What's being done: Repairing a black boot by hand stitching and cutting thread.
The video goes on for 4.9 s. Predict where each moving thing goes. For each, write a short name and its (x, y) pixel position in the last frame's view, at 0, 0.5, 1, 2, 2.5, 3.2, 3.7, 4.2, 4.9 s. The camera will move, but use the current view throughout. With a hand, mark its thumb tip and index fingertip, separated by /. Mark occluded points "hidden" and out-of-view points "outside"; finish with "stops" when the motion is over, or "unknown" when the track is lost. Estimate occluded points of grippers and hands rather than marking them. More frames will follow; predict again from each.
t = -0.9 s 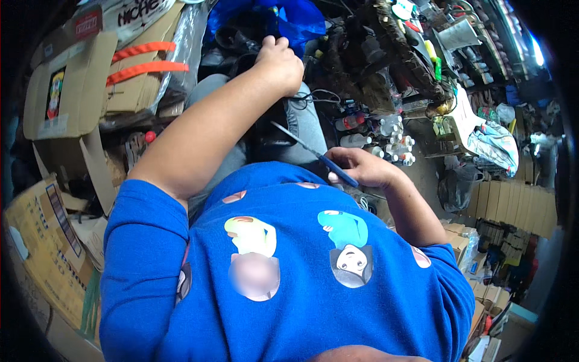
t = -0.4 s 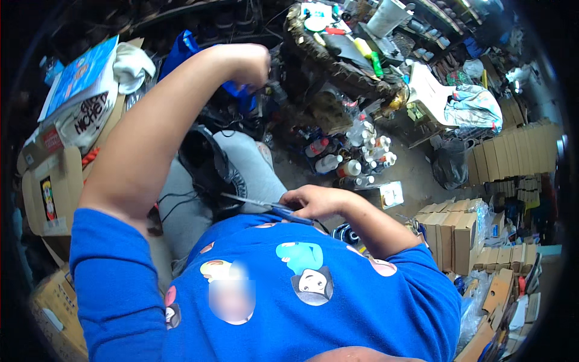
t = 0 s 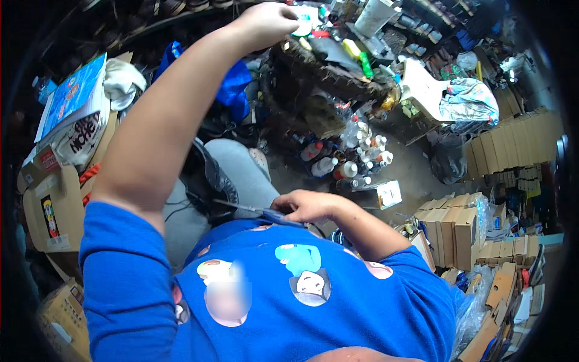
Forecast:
blue-handled scissors: (261, 212) (249, 197) (210, 154) (227, 215) (249, 207) (353, 56) (326, 73) stops
black thread: (178, 206) (162, 209) (219, 179) (213, 195) (207, 197) (205, 195) (208, 179) (199, 176) (196, 193)
small sewing needle: hidden hidden hidden hidden hidden hidden hidden (196, 174) (197, 193)
left hand: (296, 25)/(293, 22) (215, 202)/(207, 186) (212, 190)/(210, 191) (212, 196)/(211, 195) (201, 203)/(200, 200) (195, 201)/(197, 201) (198, 185)/(206, 183) (195, 187)/(187, 173) (186, 200)/(182, 197)
right hand: (278, 224)/(274, 216) (273, 224)/(271, 202) (226, 166)/(232, 157) (246, 215)/(257, 216) (271, 220)/(277, 212) (357, 61)/(366, 64) (213, 176)/(203, 167) (207, 166)/(200, 160) (199, 197)/(193, 191)

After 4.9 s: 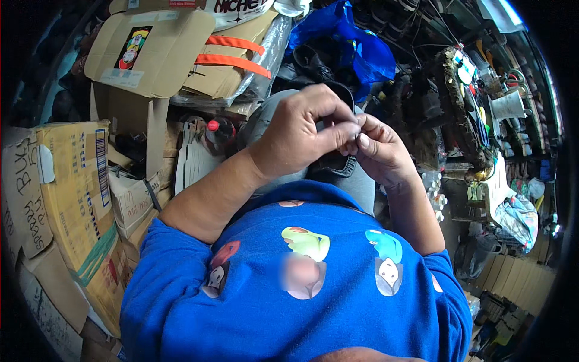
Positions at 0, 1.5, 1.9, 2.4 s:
black thread: (356, 132) (341, 132) (344, 128) (333, 126)
small sewing needle: (359, 133) (342, 134) (345, 127) (338, 133)
left hand: (352, 131)/(349, 126) (332, 134)/(335, 126) (336, 131)/(340, 122) (334, 112)/(333, 108)
right hand: (362, 137)/(351, 129) (346, 135)/(342, 135) (351, 129)/(341, 133) (344, 135)/(339, 142)

